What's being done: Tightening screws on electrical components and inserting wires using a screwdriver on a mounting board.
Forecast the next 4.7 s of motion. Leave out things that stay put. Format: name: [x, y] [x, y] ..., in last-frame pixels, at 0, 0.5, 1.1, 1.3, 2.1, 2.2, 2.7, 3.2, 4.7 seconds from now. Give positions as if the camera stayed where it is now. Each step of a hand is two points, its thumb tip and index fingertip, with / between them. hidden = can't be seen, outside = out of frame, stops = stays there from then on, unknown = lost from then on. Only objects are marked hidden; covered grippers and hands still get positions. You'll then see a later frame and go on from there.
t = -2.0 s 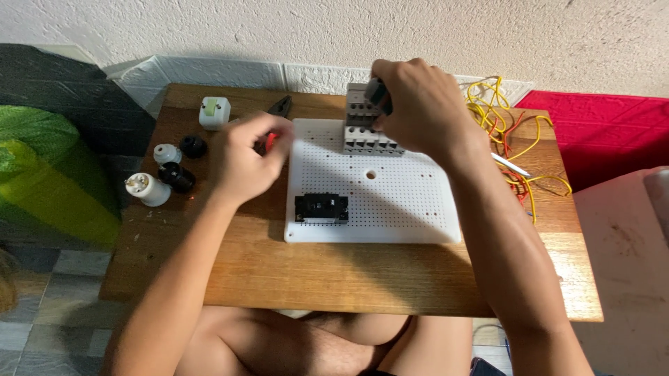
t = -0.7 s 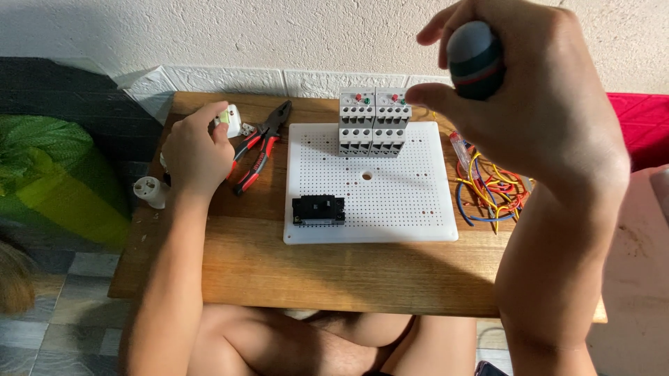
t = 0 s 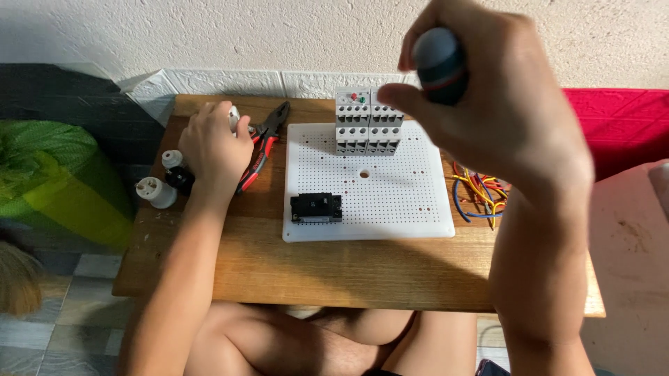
green-handled screwdriver: [440, 69] [357, 124] hidden hidden [311, 151] stops
white plastic switch housing: [232, 116] [231, 118] [225, 114] [226, 115] [359, 83] [368, 106] [356, 124] [347, 137] [381, 169]
left hand: [243, 119]/[231, 122] [234, 117]/[231, 108] [229, 115]/[222, 101] [227, 115]/[220, 103] [331, 78]/[347, 45] [343, 95]/[359, 65] [335, 113]/[352, 94] [326, 118]/[353, 113] [373, 167]/[388, 160]
right hand: [384, 92]/[413, 66] [309, 78]/[333, 65] [277, 133]/[270, 117] [283, 148]/[272, 125] [496, 132]/[507, 119] [487, 141]/[494, 124] [507, 154]/[519, 134] [505, 185]/[502, 167] [513, 149]/[508, 139]

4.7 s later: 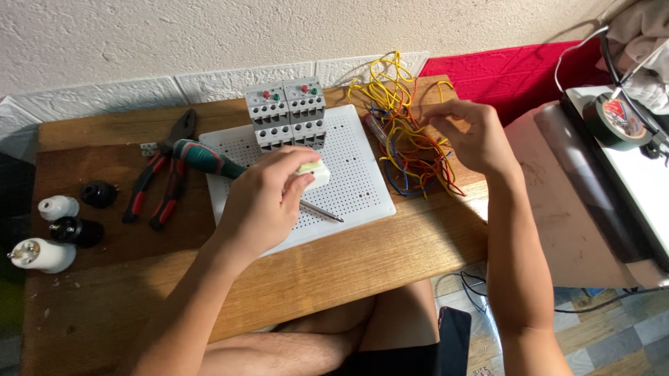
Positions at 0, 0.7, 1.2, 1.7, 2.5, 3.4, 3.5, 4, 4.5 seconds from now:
white plastic switch housing: [313, 172] [314, 178] [314, 177] [310, 156] [287, 138] [269, 142] [265, 148] [263, 156] [273, 158]
short red wire: hidden hidden hidden hidden [322, 133] [326, 173] [321, 176] [317, 187] [311, 189]
left hand: [304, 169]/[318, 159] [319, 189]/[322, 163] [314, 189]/[319, 163] [296, 154]/[312, 136] [260, 130]/[280, 123] [291, 149]/[286, 125] [298, 161]/[283, 124] [307, 152]/[291, 134] [304, 157]/[297, 141]
right hand: [430, 122]/[423, 113] [424, 154]/[418, 142] [418, 154]/[415, 141] [412, 135]/[410, 127] [324, 123]/[320, 98] [317, 150]/[324, 141] [316, 154]/[322, 146] [312, 167]/[315, 160] [312, 170]/[314, 159]

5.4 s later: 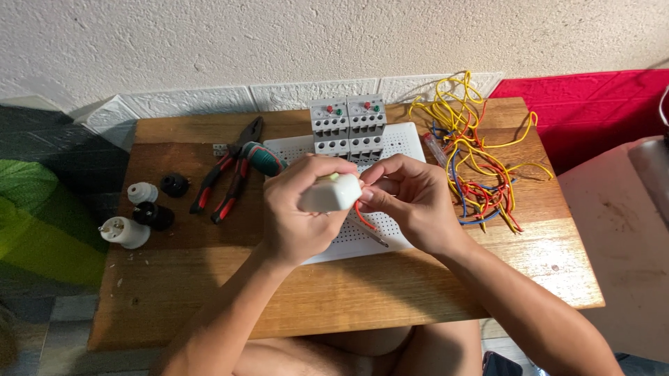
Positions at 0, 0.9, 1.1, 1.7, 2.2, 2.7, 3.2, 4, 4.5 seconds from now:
green-handled screwdriver: [268, 162] [268, 162] [283, 187] [316, 170] [433, 91] [550, 90] [493, 113] [466, 126] [468, 121]
white plastic switch housing: [333, 193] [279, 147] [274, 144] [254, 128] [281, 137] [303, 149] [300, 145] [296, 142] [290, 143]
left hand: [351, 185]/[358, 168] [284, 130]/[306, 131] [247, 125]/[291, 127] [239, 126]/[254, 94] [272, 134]/[281, 102] [296, 144]/[307, 121] [291, 139]/[298, 115] [285, 136]/[296, 114] [284, 138]/[292, 116]
right hand: [360, 193]/[364, 182] [336, 189]/[340, 171] [293, 195]/[306, 180] [323, 187]/[329, 159] [436, 125]/[427, 96] [520, 78]/[530, 66] [480, 99]/[474, 95] [528, 107]/[465, 84] [458, 113]/[520, 55]

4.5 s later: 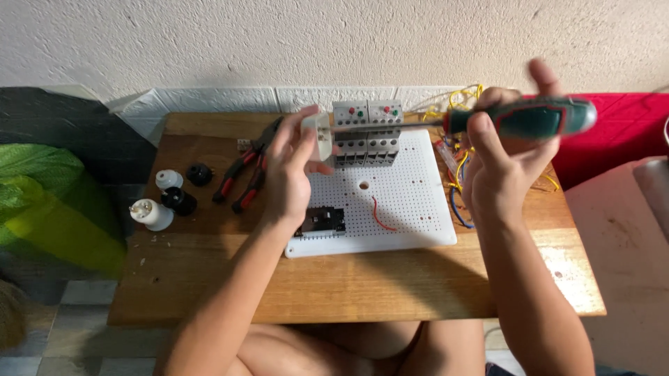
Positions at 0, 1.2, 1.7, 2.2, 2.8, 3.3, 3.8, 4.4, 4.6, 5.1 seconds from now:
green-handled screwdriver: [486, 121] [432, 113] [428, 117] [408, 120] [415, 124] [408, 124] [405, 127] [406, 129] [407, 127] [424, 126]
white plastic switch housing: [318, 137] [290, 125] [285, 125] [280, 128] [284, 132] [279, 128] [275, 127] [277, 126] [278, 126] [271, 125]
left hand: [313, 131]/[321, 113] [282, 119]/[286, 98] [276, 118]/[282, 95] [270, 121]/[276, 102] [277, 124]/[283, 108] [270, 121]/[275, 104] [266, 120]/[271, 99] [269, 120]/[274, 100] [268, 121]/[273, 99] [261, 117]/[265, 99]
right hand: [477, 115]/[535, 65] [487, 112]/[512, 51] [480, 103]/[510, 66] [451, 113]/[479, 84] [469, 120]/[494, 82] [457, 122]/[470, 87] [472, 102]/[454, 91] [458, 105]/[459, 94] [446, 117]/[463, 86] [471, 117]/[483, 93]

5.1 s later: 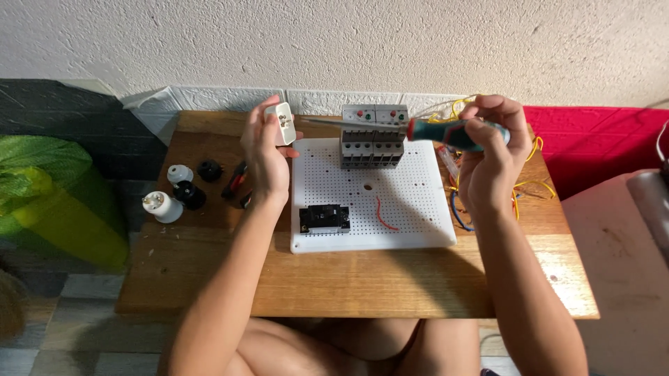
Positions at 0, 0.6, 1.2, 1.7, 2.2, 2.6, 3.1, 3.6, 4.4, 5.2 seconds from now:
green-handled screwdriver: [426, 129] [397, 163] [385, 170] stops
white plastic switch housing: [281, 123] [289, 124] [303, 131] [308, 136] [309, 136] [312, 137] [315, 137] [322, 139] [344, 155] [363, 172]
short red wire: [379, 216] [379, 216] [379, 216] [379, 216] [379, 216] [374, 210] [367, 202] [369, 189] [374, 164] [389, 163]
left hand: [272, 115]/[276, 98] [278, 116]/[265, 96] [290, 123]/[293, 103] [295, 128]/[296, 102] [296, 127]/[294, 101] [299, 128]/[298, 101] [302, 126]/[308, 104] [309, 127]/[316, 107] [335, 146]/[354, 126] [356, 192]/[371, 153]
right hand: [471, 121]/[483, 100] [418, 173]/[432, 108] [383, 197]/[385, 181] [372, 207]/[368, 205] [369, 203]/[370, 204] [370, 200]/[376, 208] [367, 203]/[369, 205] [373, 200]/[372, 205] [381, 174]/[377, 168] [389, 167]/[385, 167]

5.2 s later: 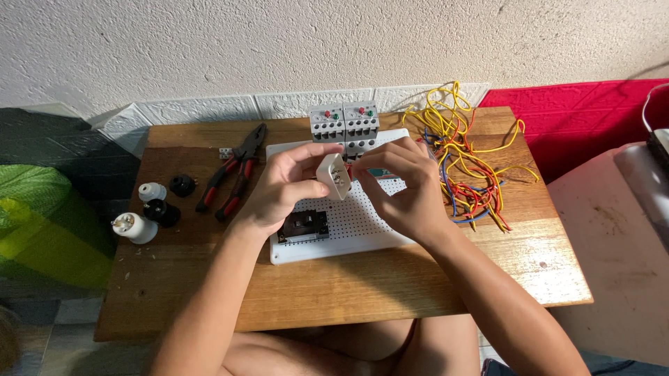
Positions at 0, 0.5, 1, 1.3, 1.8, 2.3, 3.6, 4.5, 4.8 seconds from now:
white plastic switch housing: [334, 175] [339, 182] [340, 182] [341, 186] [341, 187] [343, 187] [347, 186] [354, 199] [357, 204]
short red wire: [349, 167] [351, 164] [347, 172] [345, 174] [340, 178] [346, 175] [351, 175] [358, 166] [356, 167]
left hand: [329, 196]/[342, 155] [334, 200]/[346, 163] [337, 202]/[347, 162] [339, 203]/[350, 162] [339, 204]/[351, 166] [337, 205]/[351, 166] [342, 203]/[351, 164] [349, 220]/[351, 187] [351, 222]/[355, 195]
right hand: [358, 169]/[352, 169] [358, 167]/[353, 163] [355, 169]/[351, 166] [355, 168]/[346, 167] [361, 170]/[339, 164] [352, 173]/[347, 163] [362, 171]/[353, 147] [352, 174]/[362, 148] [352, 177]/[358, 156]

